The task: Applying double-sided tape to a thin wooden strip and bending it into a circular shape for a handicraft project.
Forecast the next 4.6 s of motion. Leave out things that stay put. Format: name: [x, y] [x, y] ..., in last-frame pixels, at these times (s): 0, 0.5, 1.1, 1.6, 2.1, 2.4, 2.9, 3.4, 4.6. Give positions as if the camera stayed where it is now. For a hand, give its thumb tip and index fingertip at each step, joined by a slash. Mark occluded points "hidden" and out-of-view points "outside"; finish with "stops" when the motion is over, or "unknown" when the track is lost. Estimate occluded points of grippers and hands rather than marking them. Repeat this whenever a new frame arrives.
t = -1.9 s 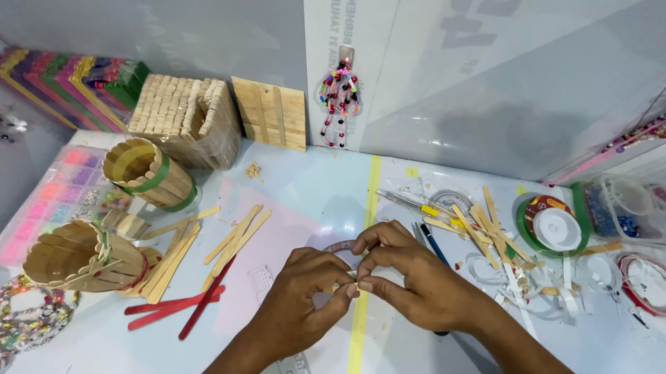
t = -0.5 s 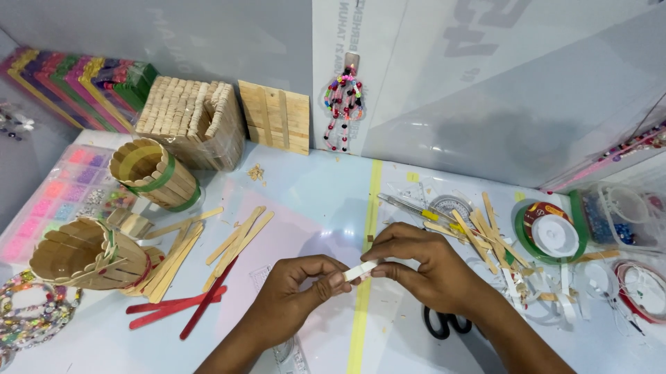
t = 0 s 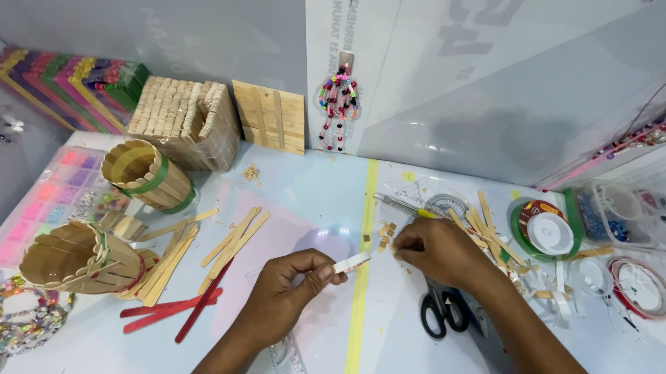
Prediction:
small wooden square piece: hidden hidden [379, 257] [358, 281] [353, 282] stops
left hand: [331, 267]/[344, 280] [335, 268]/[345, 284] [338, 271]/[350, 284] [346, 278]/[356, 290] [345, 280]/[353, 292] [345, 281]/[351, 295] [346, 280]/[354, 294] [344, 280]/[352, 292] [343, 283]/[348, 293]
right hand: [399, 254]/[395, 252] [399, 260]/[401, 262] [381, 266]/[369, 252] [359, 291]/[349, 276] [353, 292]/[343, 273] [352, 292]/[341, 274] [351, 291]/[341, 275] [351, 289]/[342, 275] [360, 282]/[345, 259]

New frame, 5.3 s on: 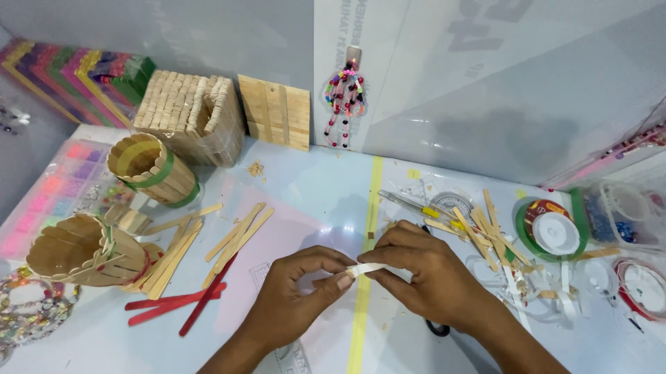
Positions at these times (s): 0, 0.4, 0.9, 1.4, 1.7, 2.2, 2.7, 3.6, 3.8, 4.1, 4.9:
roll of white double-sided tape: [362, 268] [362, 271] [363, 271] [357, 264] [356, 259] [357, 261] [356, 260] [356, 257] [355, 257] [352, 258] [351, 261]
small wooden square piece: hidden hidden hidden hidden hidden [382, 248] [379, 258] [378, 258] [375, 255] [369, 258] [354, 276]
right hand: [364, 273]/[355, 261] [365, 273]/[354, 262] [364, 273]/[355, 261] [395, 235]/[384, 226] [394, 243]/[386, 241] [393, 244]/[388, 245] [383, 254]/[376, 249] [381, 261]/[380, 259] [379, 261]/[367, 252] [372, 267]/[361, 250] [359, 284]/[347, 267]

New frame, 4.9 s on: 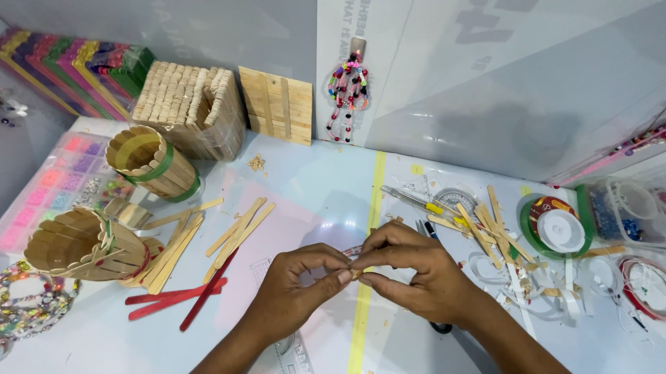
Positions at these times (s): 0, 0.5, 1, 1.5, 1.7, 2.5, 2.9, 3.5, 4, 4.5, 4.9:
roll of white double-sided tape: [353, 258] [353, 257] [353, 255] [358, 258] [361, 261] [363, 269] [365, 271] [353, 266] [357, 246] [380, 249] hidden
small wooden square piece: hidden hidden hidden hidden hidden hidden hidden hidden [399, 221] [418, 250] [380, 289]
left hand: [350, 275]/[355, 277] [350, 274]/[354, 278] [351, 274]/[355, 278] [348, 273]/[352, 277] [340, 262]/[354, 267] [347, 272]/[352, 278] [344, 271]/[350, 277] [332, 266]/[338, 271] [337, 269]/[344, 273] [363, 275]/[364, 280] [373, 289]/[375, 296]
right hand: [361, 281]/[349, 264] [360, 279]/[348, 263] [360, 278]/[348, 262] [367, 269]/[353, 252] [369, 269]/[354, 251] [366, 276]/[355, 258] [371, 277]/[358, 259] [398, 237]/[390, 235] [403, 228]/[394, 215] [419, 262]/[417, 240] [381, 300]/[372, 280]

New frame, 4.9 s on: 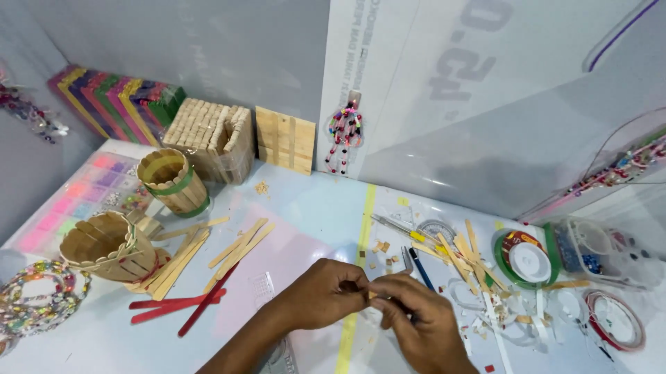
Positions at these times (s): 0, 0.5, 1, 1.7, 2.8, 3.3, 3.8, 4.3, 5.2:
roll of white double-sided tape: hidden hidden hidden [363, 215] [359, 232] [363, 234] [368, 229] hidden hidden
small wooden square piece: [371, 295] [364, 253] [359, 233] [351, 237] hidden hidden hidden hidden hidden
small wooden square piece: hidden hidden hidden hidden hidden [385, 228] [383, 220] [365, 243] [363, 244]
left hand: [365, 299]/[366, 305] [360, 253]/[360, 258] [352, 234]/[355, 236] [345, 248]/[348, 250] [349, 243]/[350, 246] [344, 237]/[341, 245] [355, 241]/[355, 249] [359, 247]/[359, 251] [359, 247]/[356, 253]
right hand: [372, 305]/[365, 286] [372, 249]/[363, 241] [362, 234]/[354, 227] [358, 230]/[350, 220] [369, 233]/[363, 228] [385, 230]/[380, 225] [385, 222]/[379, 217] [369, 239]/[361, 234] [365, 242]/[359, 236]

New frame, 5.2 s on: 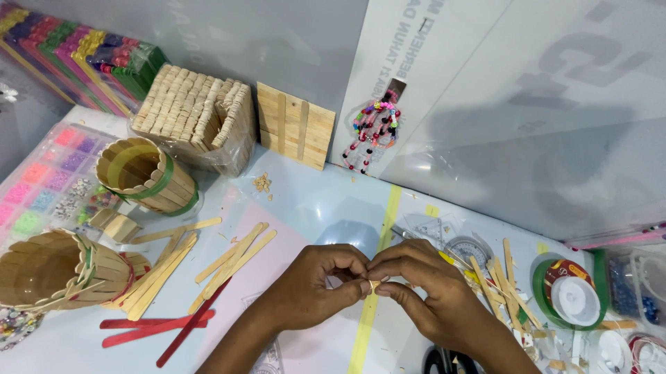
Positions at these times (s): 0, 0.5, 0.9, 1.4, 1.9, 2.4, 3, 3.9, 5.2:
roll of white double-sided tape: hidden hidden [389, 270] [388, 266] [386, 262] [370, 244] stops
small wooden square piece: [374, 285] [377, 282] [380, 273] [375, 272] hidden hidden hidden hidden hidden
small wooden square piece: hidden hidden hidden hidden hidden [402, 267] [402, 263] [401, 254] [372, 269]
left hand: [368, 285]/[363, 292] [373, 282]/[369, 289] [373, 279]/[373, 281] [367, 269]/[375, 275] [364, 263]/[369, 268] [356, 259]/[350, 271] [357, 259]/[359, 270] [359, 258]/[363, 270] [364, 265]/[370, 273]
right hand: [377, 288]/[369, 277] [379, 285]/[370, 277] [388, 281]/[375, 255] [395, 272]/[380, 257] [395, 271]/[386, 252] [411, 266]/[399, 269] [418, 252]/[416, 247] [403, 263]/[397, 250] [375, 273]/[367, 261]

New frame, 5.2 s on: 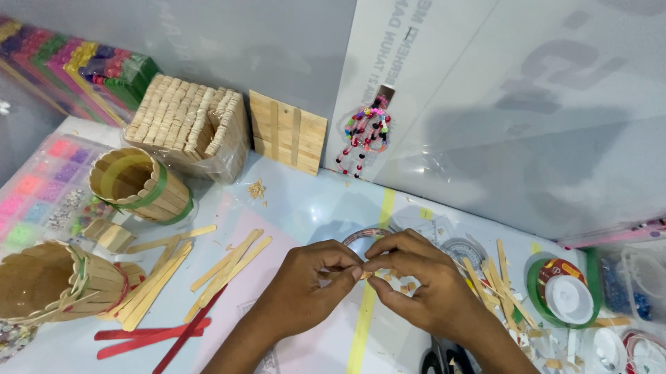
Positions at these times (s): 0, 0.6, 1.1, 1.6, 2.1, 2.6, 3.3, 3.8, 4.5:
roll of white double-sided tape: [367, 247] [373, 251] [375, 265] [376, 257] [363, 234] [364, 237] stops
left hand: [359, 270]/[365, 278] [357, 266]/[362, 277] [363, 269]/[361, 281] [354, 262]/[363, 272] [344, 252]/[354, 255] [347, 257]/[359, 271] [355, 263]/[362, 273] [359, 266]/[366, 274] [358, 264]/[367, 270]
right hand: [370, 278]/[362, 267] [388, 269]/[377, 254] [383, 271]/[370, 253] [396, 257]/[384, 247] [396, 277]/[400, 277] [397, 271]/[401, 273] [392, 264]/[391, 257] [392, 266]/[390, 255] [398, 259]/[392, 242]

